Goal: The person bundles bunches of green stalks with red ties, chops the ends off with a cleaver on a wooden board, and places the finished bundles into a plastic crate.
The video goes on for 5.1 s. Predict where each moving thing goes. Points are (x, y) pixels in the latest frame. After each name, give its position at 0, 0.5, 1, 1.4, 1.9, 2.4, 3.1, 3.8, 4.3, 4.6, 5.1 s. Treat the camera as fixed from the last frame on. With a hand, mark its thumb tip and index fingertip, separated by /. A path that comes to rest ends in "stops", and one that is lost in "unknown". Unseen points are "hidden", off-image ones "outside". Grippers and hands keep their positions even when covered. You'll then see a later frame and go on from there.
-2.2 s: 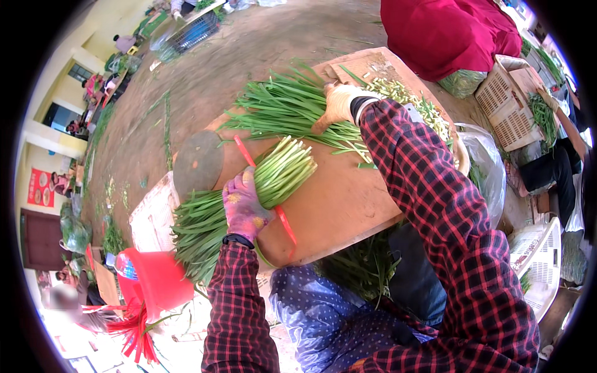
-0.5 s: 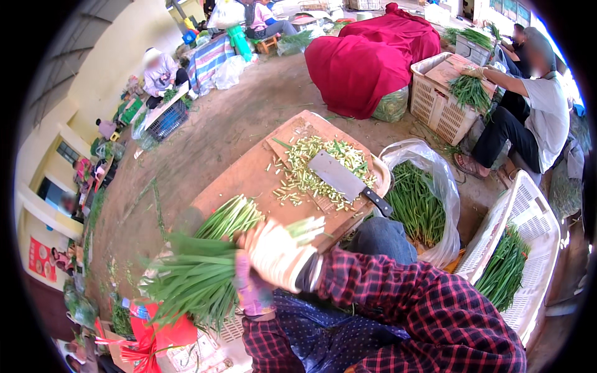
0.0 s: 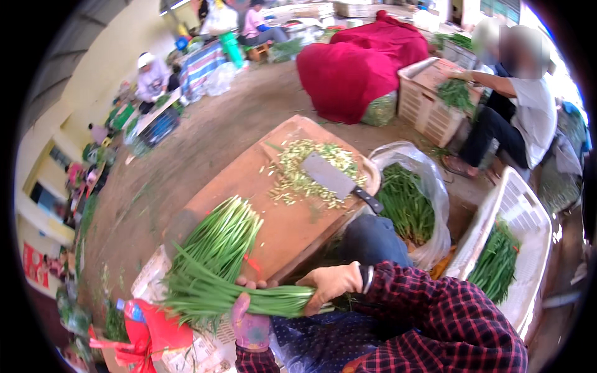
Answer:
small bunch of green stalks: (247, 298) (248, 316) (243, 321) (196, 276) (215, 251) (213, 247) (254, 254) (290, 264) (284, 261) (288, 251) (237, 231)
left hand: (243, 295)/(241, 282) (239, 314)/(238, 301) (205, 326)/(205, 308) (143, 338)/(140, 323) (208, 252)/(200, 243) (225, 256)/(213, 241) (262, 258)/(254, 223) (310, 283)/(312, 260) (306, 285)/(299, 261) (309, 280)/(298, 244) (244, 268)/(191, 220)
right hand: (308, 316)/(294, 303) (308, 347)/(299, 340) (306, 311)/(301, 300) (232, 228)/(228, 225) (239, 219)/(235, 217) (235, 221)/(230, 218) (255, 208)/(246, 205) (284, 177)/(276, 164) (267, 226)/(245, 210) (257, 231)/(245, 215) (181, 214)/(171, 191)

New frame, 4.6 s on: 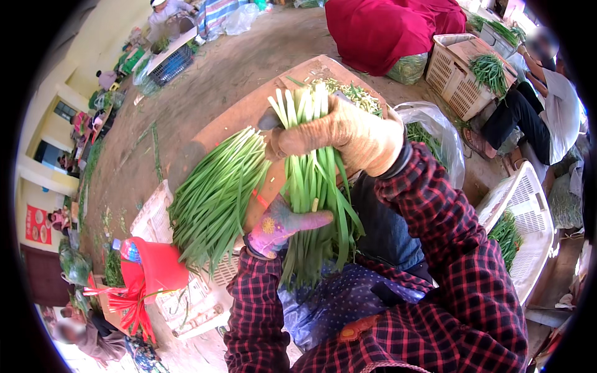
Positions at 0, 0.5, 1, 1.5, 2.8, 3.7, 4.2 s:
large bunch of green stalks: (218, 191) (218, 191) (218, 191) (218, 191) (204, 183) (205, 177) (203, 181)
small bunch of green stalks: (312, 182) (265, 141) (208, 170) (219, 171) hidden hidden hidden
red tie: (259, 199) (259, 199) (259, 199) (259, 199) hidden (231, 172) (235, 187)
left hand: (327, 221)/(319, 179) (260, 195)/(202, 140) (219, 178)/(204, 148) (237, 179)/(217, 154) (246, 191)/(228, 161) (250, 195)/(229, 161) (239, 187)/(212, 159)
right hand: (288, 148)/(272, 130) (197, 114)/(187, 90) (255, 120)/(250, 115) (240, 125)/(240, 116) (247, 169)/(247, 168) (236, 174)/(241, 170) (226, 157)/(224, 155)

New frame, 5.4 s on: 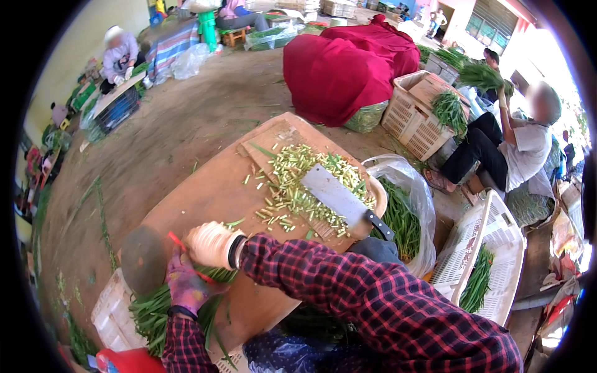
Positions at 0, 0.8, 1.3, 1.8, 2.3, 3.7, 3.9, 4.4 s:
large bunch of green stalks: (182, 284) (194, 307) (192, 307) (233, 312) (229, 296) (223, 288) (236, 290) (234, 290)
red tie: (179, 243) (193, 254) (191, 250) (270, 260) (247, 251) hidden (228, 265) (240, 260)
left hand: (224, 284)/(186, 246) (238, 287)/(202, 266) (238, 284)/(202, 262) (296, 288)/(250, 256) (260, 273)/(253, 261) (257, 284)/(246, 261) (253, 284)/(243, 261) (264, 284)/(245, 257)
right hand: (194, 250)/(199, 246) (183, 250)/(192, 248) (180, 250)/(188, 239) (269, 266)/(276, 257) (274, 315)/(263, 305) (259, 290)/(259, 282) (286, 297)/(288, 280) (267, 279)/(268, 271)

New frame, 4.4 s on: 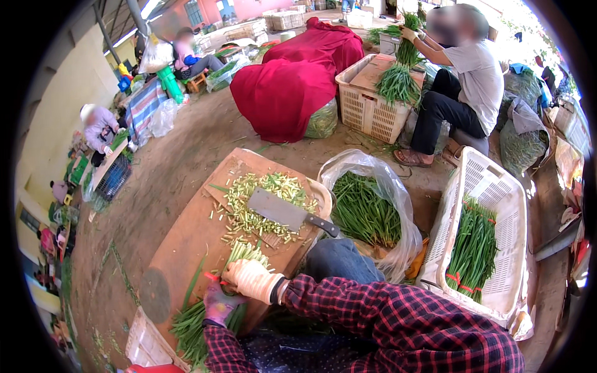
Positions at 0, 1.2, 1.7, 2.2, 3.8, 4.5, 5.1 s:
large bunch of green stalks: (219, 303) (214, 311) (210, 305) (210, 309) (218, 296) (258, 286) (259, 294)
red tie: (214, 278) hidden (230, 288) (228, 286) (234, 290) (217, 264) (225, 260)
left hand: (242, 295)/(224, 277) (222, 290)/(218, 292) (218, 279)/(216, 283) (218, 278)/(214, 278) (222, 275)/(219, 274) (209, 269)/(202, 265) (211, 268)/(208, 269)
right hand: (232, 288)/(234, 282) (225, 284)/(225, 281) (216, 272)/(218, 271) (219, 270)/(220, 268) (225, 262)/(227, 258) (306, 348)/(303, 341) (282, 263)/(283, 259)

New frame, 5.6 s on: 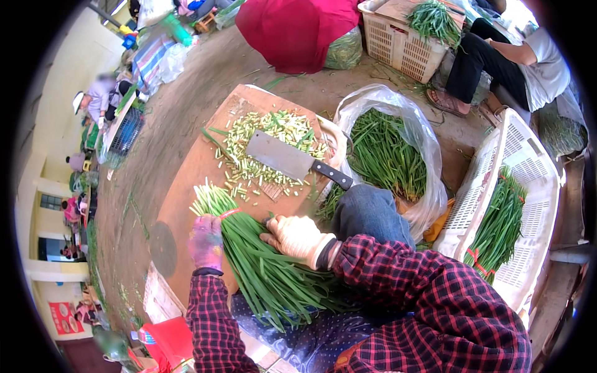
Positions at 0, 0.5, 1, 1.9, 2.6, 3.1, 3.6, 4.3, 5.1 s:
large bunch of green stalks: (257, 256) (258, 255) (244, 255) (227, 201) (222, 211) stops
red tie: (229, 214) (224, 215) (206, 218) hidden hidden hidden hidden hidden hidden
cleaver with black handle: (289, 159) (283, 159) (282, 163) (280, 140) (277, 158) (261, 150) stops
left hand: (217, 221)/(214, 222) (224, 218)/(197, 220) (220, 234)/(204, 221) (263, 203)/(225, 164) (264, 186)/(244, 169) (261, 189)/(246, 174) (264, 189)/(248, 170) (265, 191)/(242, 169) (265, 189)/(242, 167)
right hand: (264, 238)/(276, 231) (308, 185)/(316, 172) (310, 184)/(314, 168) (303, 171)/(308, 162) (307, 183)/(314, 177) (287, 172)/(287, 168) (286, 173)/(286, 165) (281, 167)/(284, 164) (288, 170)/(289, 168)

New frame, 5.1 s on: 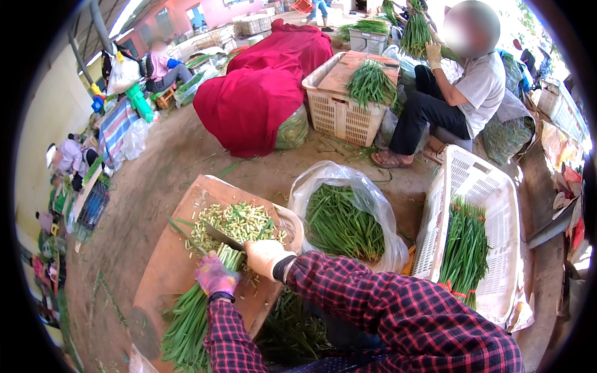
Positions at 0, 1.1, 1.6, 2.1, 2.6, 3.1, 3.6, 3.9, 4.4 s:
large bunch of green stalks: (201, 298) (201, 299) (201, 298) (201, 298) (204, 298) (202, 313) (226, 343) (227, 341) (235, 345)
red tie: hidden hidden hidden hidden hidden (208, 308) (248, 349) (241, 345) (255, 339)
cleaver with black handle: (227, 240) (226, 240) (225, 239) (225, 238) (229, 238) (230, 240) (236, 251) stops
left hand: (236, 275)/(212, 256) (233, 275)/(211, 258) (233, 276)/(209, 258) (233, 275)/(209, 259) (238, 281)/(208, 250) (217, 318)/(188, 293) (245, 352)/(221, 339) outside/(252, 370) (247, 352)/(256, 332)
right hand: (254, 257)/(255, 254) (252, 258)/(251, 254) (251, 257)/(251, 253) (251, 258)/(250, 253) (252, 256)/(253, 252) (254, 253)/(254, 249) (255, 304)/(235, 304) (261, 316)/(251, 326) (286, 329)/(280, 328)

